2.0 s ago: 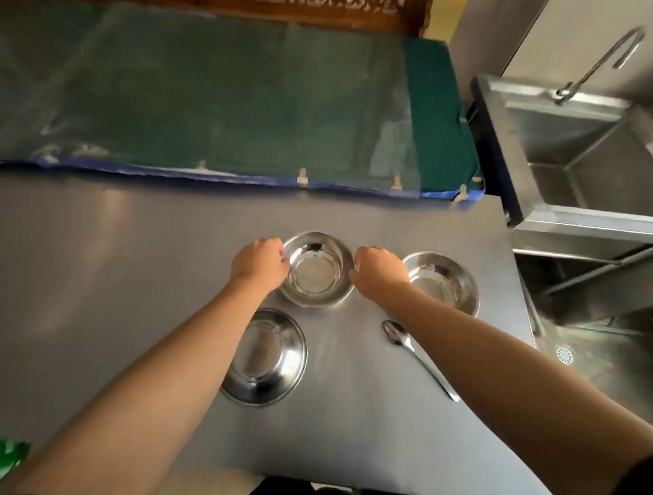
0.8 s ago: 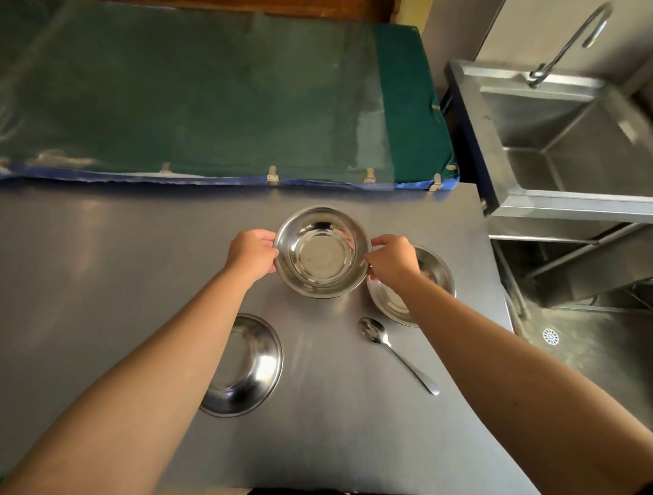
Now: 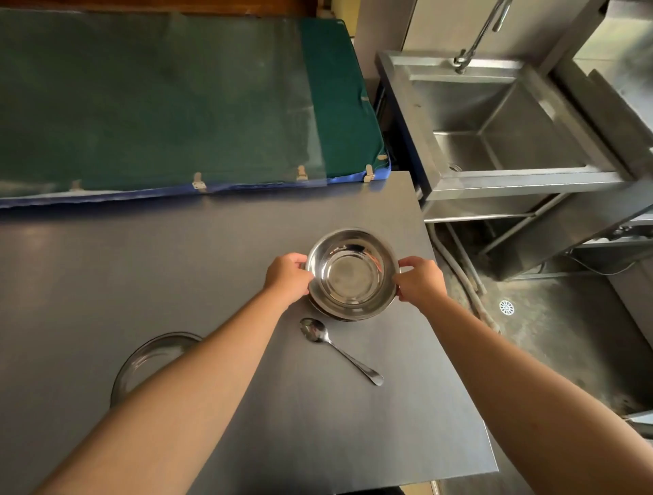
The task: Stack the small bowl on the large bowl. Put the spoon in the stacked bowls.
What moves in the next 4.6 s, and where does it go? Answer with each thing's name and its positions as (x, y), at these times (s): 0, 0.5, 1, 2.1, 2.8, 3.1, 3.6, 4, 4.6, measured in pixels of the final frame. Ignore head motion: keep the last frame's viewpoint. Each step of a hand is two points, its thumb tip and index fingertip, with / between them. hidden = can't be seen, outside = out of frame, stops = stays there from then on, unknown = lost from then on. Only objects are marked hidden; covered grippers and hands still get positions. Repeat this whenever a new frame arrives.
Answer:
stainless steel bowl: (352, 272) (348, 275) (295, 278) (220, 321) stops
stainless steel bowl: (155, 365) (155, 365) (155, 365) (155, 365) (139, 403) (133, 404) (79, 358) (145, 302) (243, 283)
left hand: (309, 277)/(312, 261) (305, 281)/(311, 267) (250, 291)/(255, 270) (150, 338)/(143, 325) (127, 401)/(108, 410) (103, 389)/(111, 399) (58, 360)/(66, 361) (112, 326)/(105, 303) (202, 295)/(202, 284)
right hand: (401, 283)/(397, 269) (393, 290)/(389, 273) (346, 287)/(344, 271) (219, 324)/(226, 298) (168, 388)/(215, 349) (185, 364)/(191, 370) (148, 329)/(137, 328) (214, 295)/(220, 266) (294, 283)/(295, 268)

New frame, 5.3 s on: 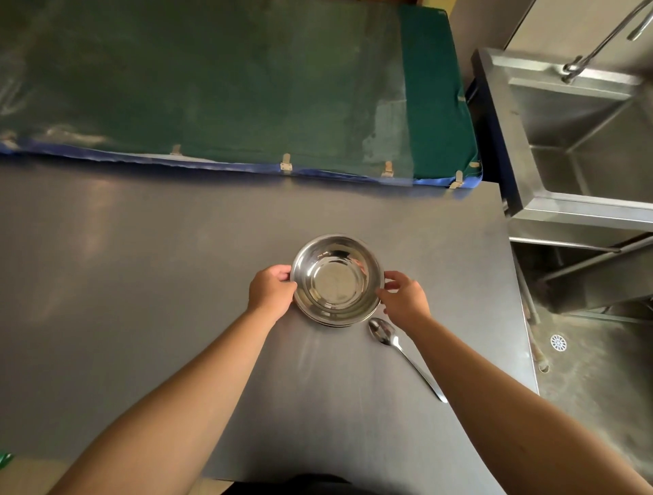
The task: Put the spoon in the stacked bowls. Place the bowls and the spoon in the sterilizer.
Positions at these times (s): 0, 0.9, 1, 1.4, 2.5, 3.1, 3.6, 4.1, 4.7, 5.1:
stainless steel bowl: (337, 279) (341, 289) (342, 292) (342, 301) (343, 306) (346, 305) (346, 306) (348, 306) (541, 379) outside
metal spoon: (404, 355) (402, 350) (402, 352) (433, 360) (352, 330) (352, 328) (352, 327) (352, 336) (580, 479) hidden
left hand: (290, 287)/(294, 269) (301, 303)/(295, 271) (302, 308)/(297, 274) (303, 317)/(298, 282) (302, 294)/(302, 293) (306, 294)/(305, 283) (300, 306)/(304, 284) (295, 298)/(300, 273) (456, 325)/(466, 288) outside
right hand: (378, 290)/(379, 277) (393, 350)/(401, 341) (401, 356)/(404, 354) (435, 369)/(438, 371) (353, 319)/(350, 323) (389, 294)/(383, 288) (390, 319)/(392, 303) (400, 327)/(405, 308) outside outside

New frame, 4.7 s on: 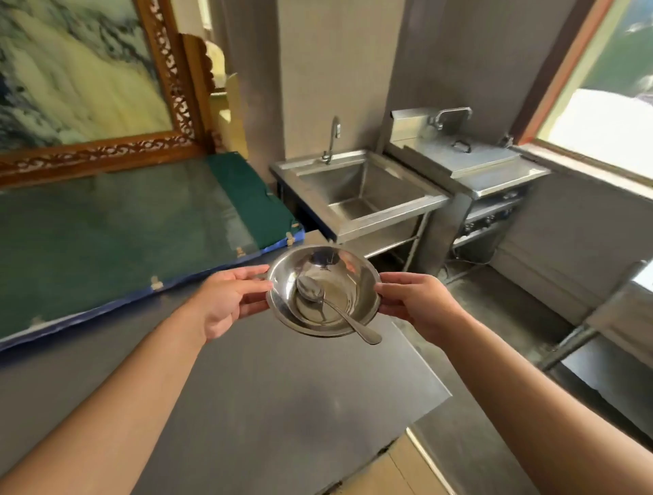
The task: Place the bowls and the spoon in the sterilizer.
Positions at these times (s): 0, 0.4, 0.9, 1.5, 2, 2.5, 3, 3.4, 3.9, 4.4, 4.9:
stainless steel bowl: (323, 290) (552, 325) outside hidden hidden hidden hidden hidden hidden hidden hidden
metal spoon: (337, 308) (571, 353) outside hidden hidden hidden hidden hidden hidden hidden hidden
left hand: (272, 287)/(272, 271) (488, 305)/(488, 289) outside outside unknown
right hand: (376, 289)/(373, 280) (638, 349)/(624, 334) outside unknown

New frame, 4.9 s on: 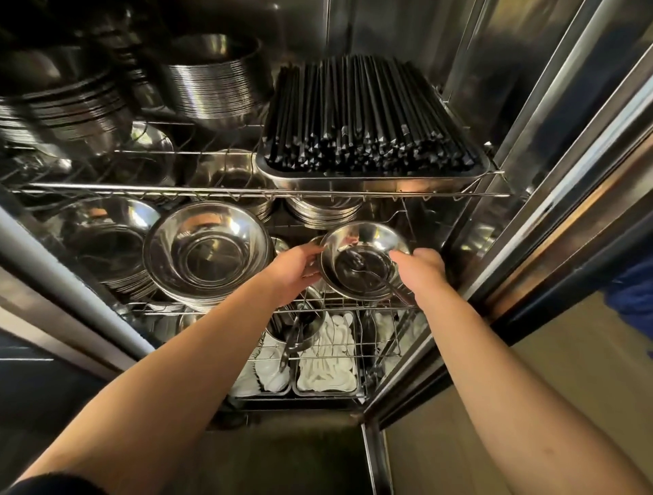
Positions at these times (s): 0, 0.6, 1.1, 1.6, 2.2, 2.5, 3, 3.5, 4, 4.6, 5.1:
metal spoon: (382, 276) (368, 265) (372, 275) (336, 300) (327, 342) (318, 333) (311, 326) (309, 345) hidden hidden hidden
left hand: (325, 254)/(334, 256) (311, 307)/(301, 274) (274, 348)/(264, 298) (272, 351)/(263, 299) (269, 349)/(263, 300) (271, 351)/(262, 301) (274, 352)/(263, 301) (276, 352)/(263, 300) (308, 329)/(296, 299) (354, 306)/(334, 253) (350, 305)/(328, 251)
right hand: (391, 250)/(399, 260) (372, 263)/(381, 252) (385, 284)/(384, 283) (357, 307)/(351, 321) (335, 349)/(339, 364) (329, 342)/(328, 351) (327, 340)/(322, 339) (314, 345)/(321, 347) (349, 324)/(354, 309) (361, 313)/(399, 247) (355, 313)/(389, 252)

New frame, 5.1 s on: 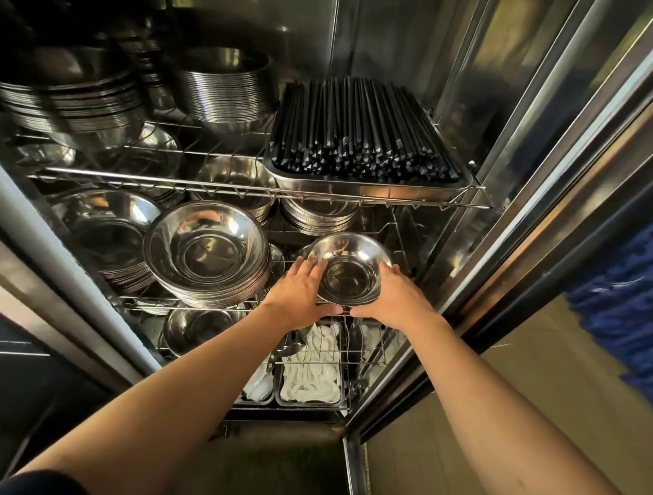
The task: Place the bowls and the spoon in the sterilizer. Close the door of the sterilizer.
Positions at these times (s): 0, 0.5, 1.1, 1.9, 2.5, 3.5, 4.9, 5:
stainless steel bowl: (347, 268) (323, 272) stops
glass sterilizer door with metal handle: (566, 347) (566, 347) (566, 347) (566, 347) (566, 347) (642, 470) outside outside
left hand: (341, 307)/(322, 255) (312, 310)/(297, 262) (316, 310)/(292, 271) (306, 308)/(291, 274) (281, 358)/(272, 349) unknown
right hand: (346, 314)/(380, 258) (325, 317)/(356, 259) (322, 318)/(349, 252) (314, 315)/(350, 263) (350, 347)/(350, 331) unknown

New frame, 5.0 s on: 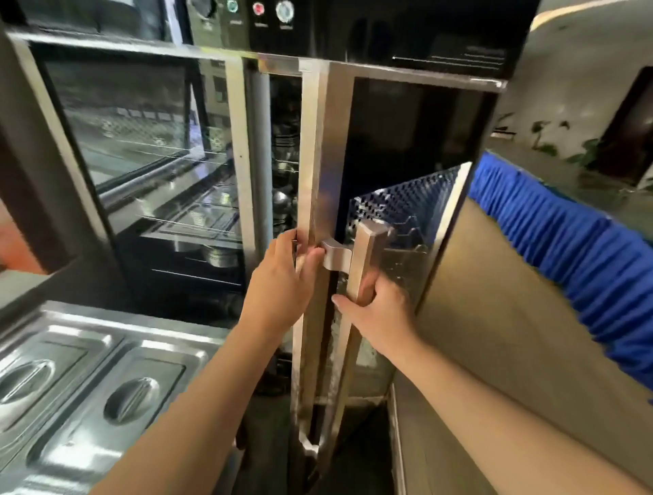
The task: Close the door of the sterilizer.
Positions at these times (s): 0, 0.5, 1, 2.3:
glass sterilizer door with metal handle: (383, 260) (373, 213) (364, 202) (357, 194)
left hand: (320, 249)/(306, 238) (259, 195)/(260, 202) (244, 189)/(238, 179) (248, 201)/(230, 177)
right hand: (332, 298)/(353, 298) (261, 239)/(272, 248) (252, 209)/(255, 214) (258, 186)/(258, 184)

